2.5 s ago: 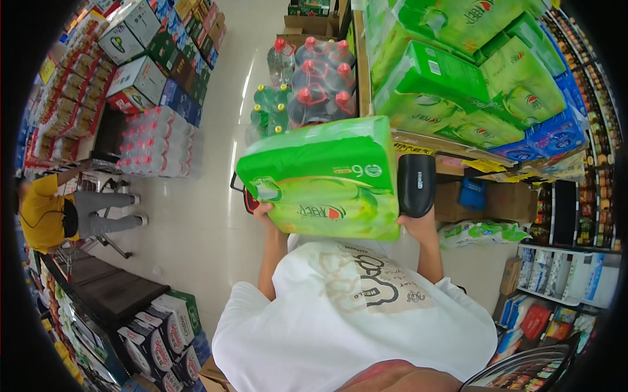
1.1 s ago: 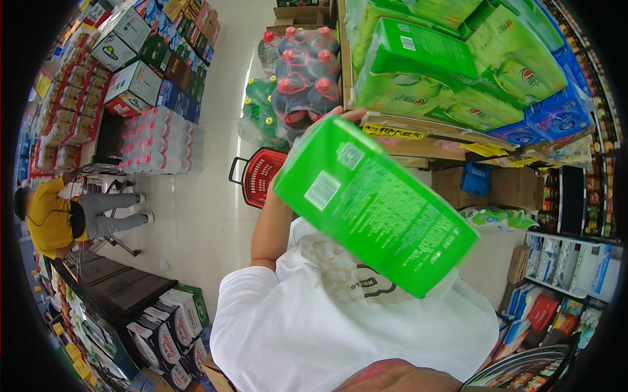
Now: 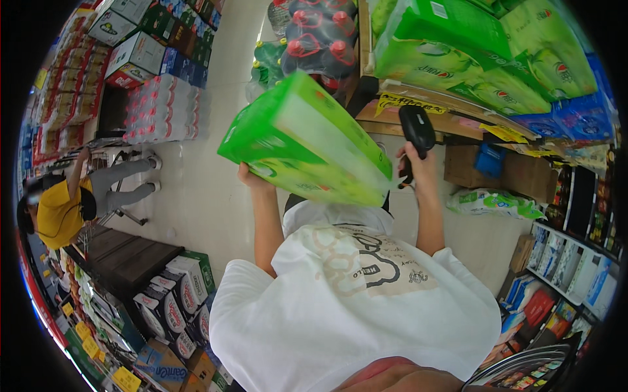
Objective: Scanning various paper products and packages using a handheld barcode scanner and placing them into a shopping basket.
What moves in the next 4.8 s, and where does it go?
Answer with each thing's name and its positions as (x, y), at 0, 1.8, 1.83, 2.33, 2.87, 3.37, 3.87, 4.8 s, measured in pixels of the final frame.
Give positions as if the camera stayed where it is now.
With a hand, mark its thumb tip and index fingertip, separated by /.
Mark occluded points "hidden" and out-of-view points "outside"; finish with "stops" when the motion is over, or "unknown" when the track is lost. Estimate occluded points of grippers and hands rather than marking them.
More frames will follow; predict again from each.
green tissue multipack: (309, 145) hidden hidden outside outside stops
black handheld barcode scanner: (415, 132) (479, 143) (479, 145) (465, 170) (441, 159) hidden hidden (391, 177)
right hand: (406, 144)/(404, 146) (463, 152)/(473, 139) (462, 155)/(472, 141) (454, 180)/(454, 170) (431, 174)/(428, 173) (412, 169)/(412, 166) (406, 183)/(407, 174) (387, 188)/(392, 185)

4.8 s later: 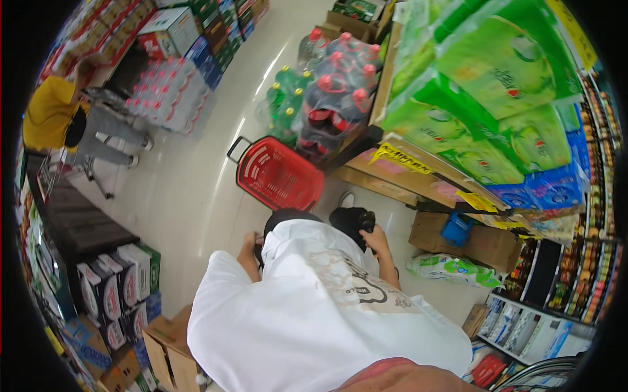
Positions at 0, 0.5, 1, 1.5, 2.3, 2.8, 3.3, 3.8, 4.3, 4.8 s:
green tissue multipack: (500, 64) (500, 64) (500, 64) (500, 64) (500, 64) (500, 64) (500, 64) (500, 64) (496, 43) (494, 43)
black handheld barcode scanner: (366, 222) (361, 221) (361, 214) (355, 201) (358, 211) (359, 221) (374, 230) (395, 226) (399, 233) (402, 238)
left hand: (257, 229)/(260, 229) (293, 186)/(294, 188) (264, 227)/(264, 229) (270, 199)/(272, 202) (278, 219)/(279, 220) (273, 201)/(276, 203) (297, 207)/(299, 210) (405, 140)/(410, 131) (465, 14)/outside (470, 32)/outside
right hand: (361, 232)/(365, 230) (357, 231)/(362, 226) (356, 226)/(363, 219) (350, 215)/(358, 206) (355, 226)/(365, 215) (357, 235)/(366, 226) (372, 240)/(377, 236) (392, 235)/(395, 231) (395, 241)/(398, 236) (397, 246)/(400, 241)

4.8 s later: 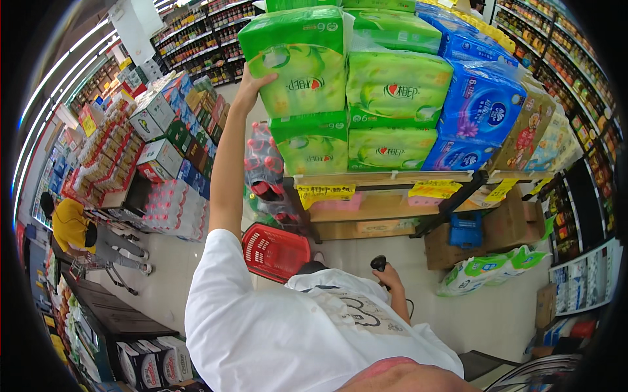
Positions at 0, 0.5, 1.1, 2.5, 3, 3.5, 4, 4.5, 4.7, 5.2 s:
green tissue multipack: (297, 64) (261, 62) (276, 204) (342, 235) (381, 241) (407, 235) (396, 226) (335, 211) (307, 215) (304, 223)
black handheld barcode scanner: (379, 264) (372, 263) (368, 250) (413, 251) hidden hidden hidden hidden (388, 239) (388, 240)
left hand: (276, 74)/(264, 56) (242, 96)/(229, 78) (254, 213)/(271, 198) (310, 258)/(310, 225) (311, 243)/(346, 216) (338, 286)/(357, 243) (344, 276)/(348, 227) (275, 227)/(289, 213) (255, 232)/(269, 219) (254, 234)/(263, 215)
right hand: (374, 272)/(381, 268) (365, 271)/(374, 265) (366, 261)/(372, 257) (367, 271)/(391, 243) (426, 263)/(417, 247) (429, 260)/(423, 246) (426, 251)/(416, 233) (395, 255)/(392, 238) (383, 253)/(383, 240) (412, 261)/(377, 231)

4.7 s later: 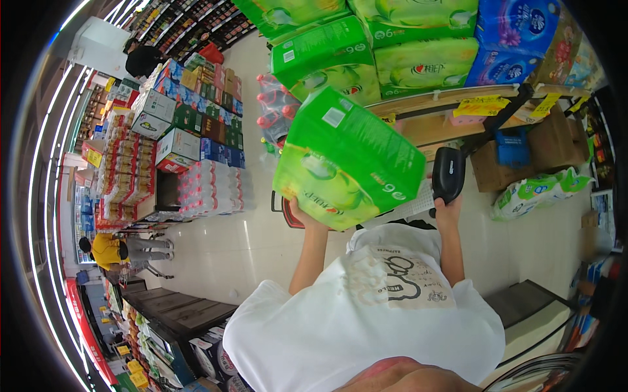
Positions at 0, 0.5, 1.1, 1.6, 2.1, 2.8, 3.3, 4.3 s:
green tissue multipack: (348, 162) (346, 171) (357, 175) (320, 201) (312, 233) (293, 201) (300, 197) (301, 200)
black handheld barcode scanner: (447, 174) (454, 179) (449, 182) (436, 186) (408, 196) (361, 222) (373, 240) (342, 215)
left hand: (293, 195)/(305, 175) (293, 197)/(298, 172) (312, 187)/(316, 168) (304, 206)/(296, 204) (301, 230)/(294, 237) (297, 204)/(280, 205) (310, 200)/(293, 196) (328, 230)/(329, 232)
right hand: (446, 193)/(441, 174) (487, 206)/(438, 169) (477, 187)/(439, 182) (445, 175)/(432, 188) (408, 184)/(406, 201) (356, 221)/(363, 230) (369, 242)/(375, 250) (337, 224)/(351, 218)

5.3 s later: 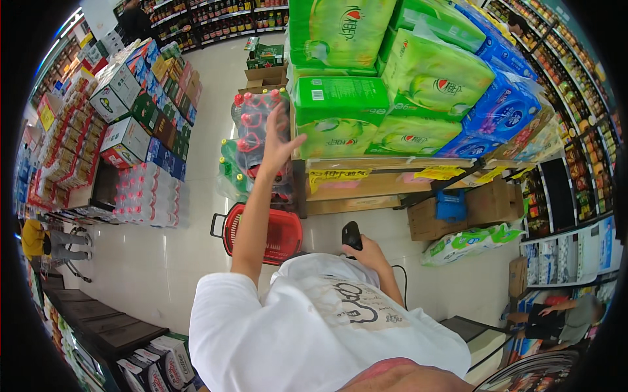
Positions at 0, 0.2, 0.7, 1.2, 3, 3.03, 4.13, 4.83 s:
green tissue multipack: (339, 116) (336, 115) (342, 120) (324, 203) (419, 218) (423, 224) (369, 229) (370, 228)
black handheld barcode scanner: (351, 235) (365, 232) (362, 227) (402, 209) hidden hidden (440, 220) (456, 238)
left hand: (304, 138)/(282, 108) (316, 124)/(300, 95) (315, 141)/(294, 103) (269, 206)/(276, 184) (390, 253)/(386, 207) (396, 260)/(396, 208) (325, 225)/(333, 221) (321, 231)/(336, 218)
right hand: (346, 248)/(355, 242) (358, 243)/(366, 239) (356, 238)/(364, 232) (390, 222)/(392, 219) (456, 233)/(439, 220) (454, 236)/(438, 223) (441, 228)/(431, 218) (459, 255)/(443, 229)

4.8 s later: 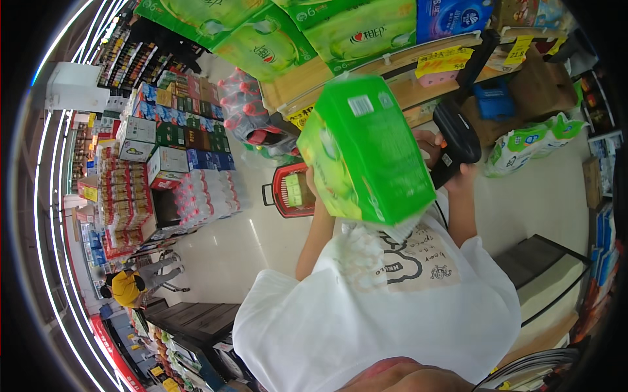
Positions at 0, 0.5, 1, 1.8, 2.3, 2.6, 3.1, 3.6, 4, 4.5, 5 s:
green tissue multipack: (365, 152) (354, 175) (343, 181) (305, 204) (293, 199) (291, 193) (298, 186) (304, 188) stops
black handheld barcode scanner: (455, 137) (458, 159) (429, 161) (363, 167) (338, 184) (339, 192) (343, 210) (353, 217) (345, 212) (330, 191) (333, 171)
left hand: (306, 172)/(324, 153) (297, 182)/(312, 157) (298, 195)/(309, 171) (286, 219)/(294, 213) (291, 198)/(273, 206) (298, 192)/(274, 187) (308, 185)/(287, 179) (313, 188)/(294, 183) (322, 190)/(321, 190) (330, 207)/(333, 210) (311, 197)/(314, 198)
right hand: (465, 163)/(436, 128) (484, 186)/(441, 148) (460, 148)/(421, 164) (371, 153)/(362, 172) (342, 174)/(340, 190) (342, 185)/(343, 199) (344, 204)/(348, 220) (352, 212)/(356, 224) (344, 208)/(349, 220) (328, 194)/(337, 200) (331, 172)/(342, 180)

